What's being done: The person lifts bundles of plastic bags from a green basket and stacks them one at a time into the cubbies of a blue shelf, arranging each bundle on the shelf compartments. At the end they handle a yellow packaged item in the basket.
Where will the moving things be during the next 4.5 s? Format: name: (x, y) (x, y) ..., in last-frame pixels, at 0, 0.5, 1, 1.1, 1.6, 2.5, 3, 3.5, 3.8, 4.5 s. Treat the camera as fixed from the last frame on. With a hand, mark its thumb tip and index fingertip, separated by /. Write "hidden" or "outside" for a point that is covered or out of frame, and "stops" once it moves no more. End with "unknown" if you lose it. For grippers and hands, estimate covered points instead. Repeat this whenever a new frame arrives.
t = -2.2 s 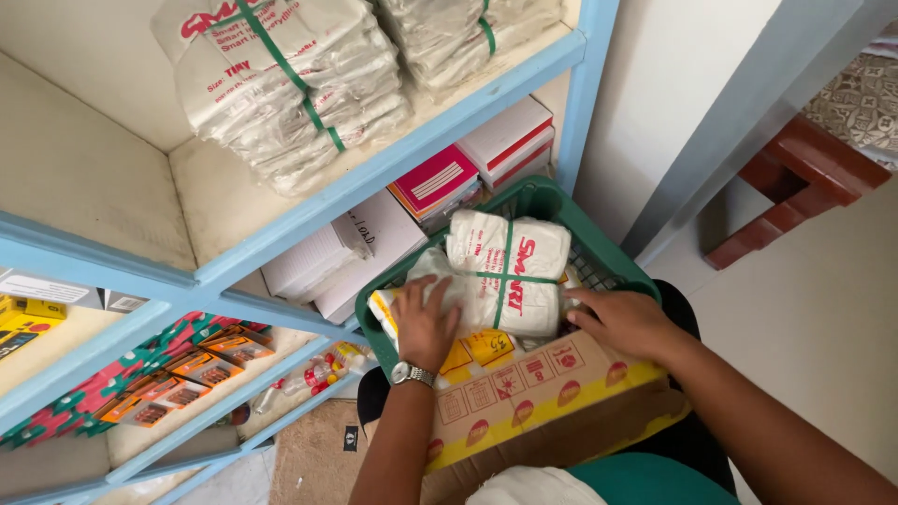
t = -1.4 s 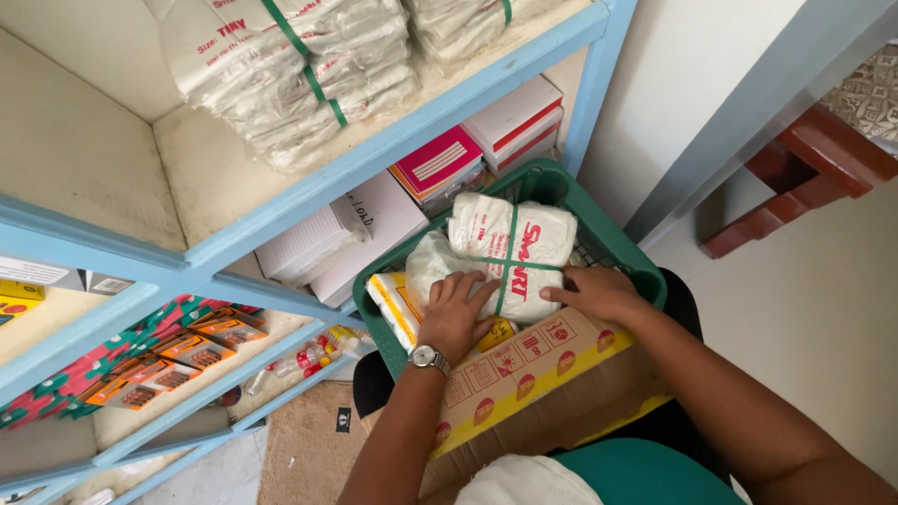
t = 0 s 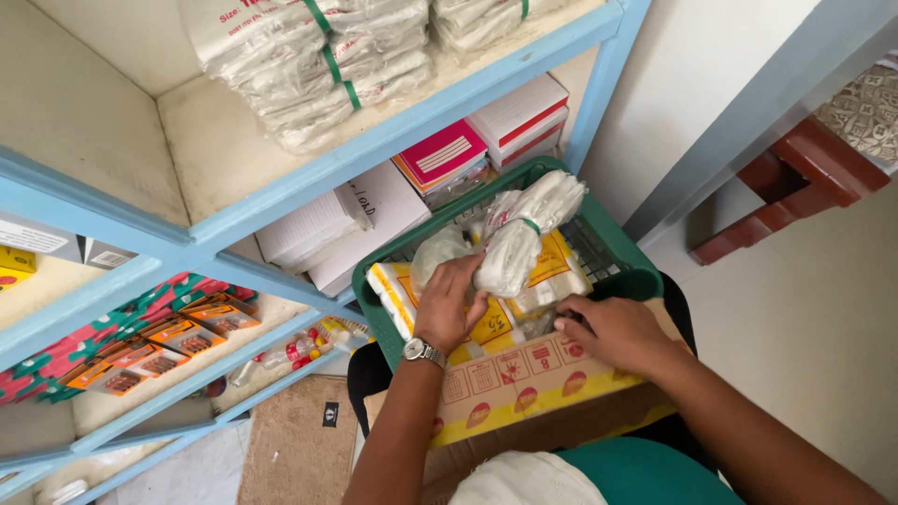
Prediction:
white SMART plastic bag bundle with green strap: (525, 231) (535, 251) (544, 267) (554, 272) (557, 286) (581, 271) (610, 168) outside outside outside
open cardboard box with yellow tape: (540, 397) (613, 341) stops
left hand: (483, 294)/(479, 256) (493, 305)/(491, 266) (499, 314)/(479, 314) (501, 313)/(491, 312) (513, 341)/(492, 307) (505, 322)/(480, 290) (501, 288)/(455, 219) (488, 102)/(414, 10) outside outside
right hand: (559, 323)/(562, 307) (591, 222)/(598, 203) (610, 238)/(613, 239) (615, 244)/(621, 241) (614, 283)/(612, 259) (666, 299)/(660, 282) (742, 253)/(756, 215) (736, 28)/outside outside outside

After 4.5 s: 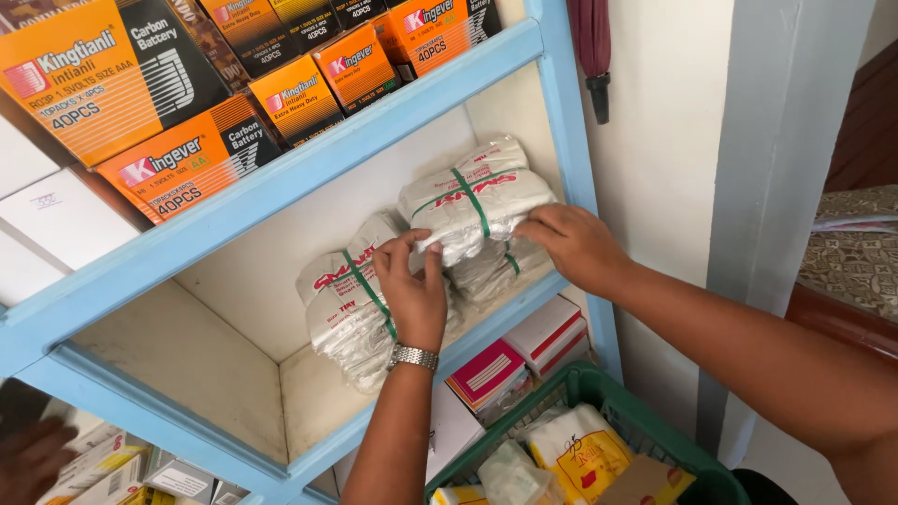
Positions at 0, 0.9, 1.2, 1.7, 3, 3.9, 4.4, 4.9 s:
white SMART plastic bag bundle with green strap: (474, 203) (470, 180) (468, 178) (463, 177) (459, 170) (460, 171) (459, 173) (463, 197)
left hand: (438, 247)/(427, 234) (493, 275)/(462, 220) (500, 273)/(468, 214) (503, 268)/(467, 216) (501, 272)/(464, 214) (502, 267)/(467, 212) (500, 267)/(487, 224) (500, 308)/(491, 265)
right hand: (539, 237)/(521, 229) (514, 246)/(499, 192) (513, 239)/(499, 185) (504, 252)/(506, 195) (492, 259)/(505, 191) (492, 255)/(505, 190) (497, 249)/(503, 203) (511, 261)/(517, 219)

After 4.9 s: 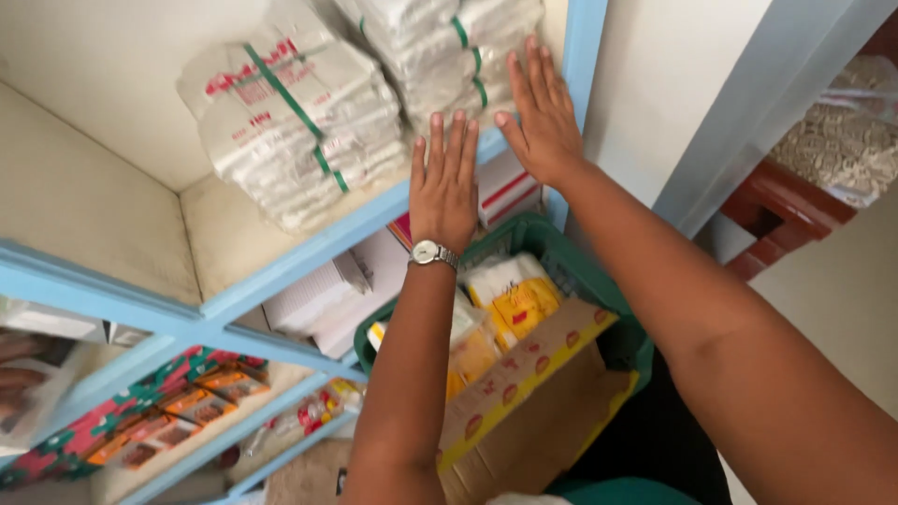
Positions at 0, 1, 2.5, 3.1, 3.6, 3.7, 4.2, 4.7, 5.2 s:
small pale packets in a translucent bag: (463, 317) (463, 317) (453, 312) (512, 317) (527, 335) (529, 334) (521, 340) (529, 336) (542, 331)
open cardboard box with yellow tape: (533, 396) (506, 419) (529, 429) (538, 438) stops
left hand: (476, 182)/(472, 123) (470, 377)/(465, 345) (434, 315)/(437, 313) (458, 315)/(479, 304) (442, 328)/(461, 334) (440, 329)/(457, 339) (441, 310)/(474, 301) (457, 298)/(490, 289) (511, 354)/(503, 305)
right hand: (496, 123)/(513, 61) (577, 383)/(563, 342) (535, 372)/(525, 323) (556, 341)/(554, 314) (562, 355)/(547, 310) (562, 355)/(548, 311) (555, 373)/(544, 314) (554, 358)/(551, 323) (562, 344)/(557, 316)

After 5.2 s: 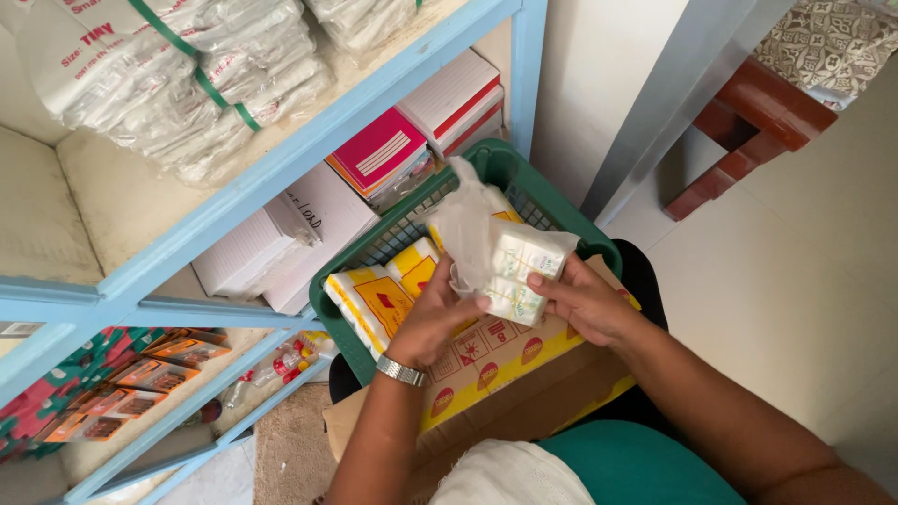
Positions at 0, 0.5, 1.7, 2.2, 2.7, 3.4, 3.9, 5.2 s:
small pale packets in a translucent bag: (511, 264) (515, 264) (547, 281) (529, 301) (505, 259) (510, 256) (520, 253) (524, 258)
left hand: (479, 291)/(469, 240) (493, 285)/(489, 254) (496, 294)/(504, 267) (484, 290)/(497, 278) (465, 262)/(487, 270) (477, 284)/(483, 268) (499, 297)/(490, 261) (448, 318)/(393, 278)
right hand: (534, 278)/(528, 250) (538, 280)/(531, 250) (552, 278)/(542, 243) (561, 287)/(538, 248) (525, 261)/(522, 237) (547, 249)/(535, 224) (551, 244)/(542, 222) (482, 330)/(478, 289)

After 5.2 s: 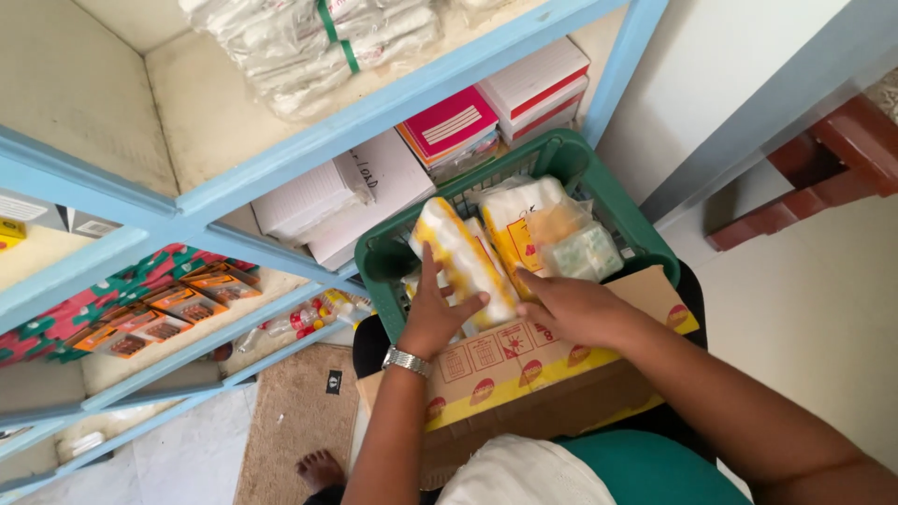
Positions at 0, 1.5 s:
yellow and white pack of plastic bags: (463, 262) (487, 222)
left hand: (483, 294)/(432, 245) (496, 317)/(459, 241)
right hand: (519, 310)/(519, 269) (527, 274)/(522, 236)

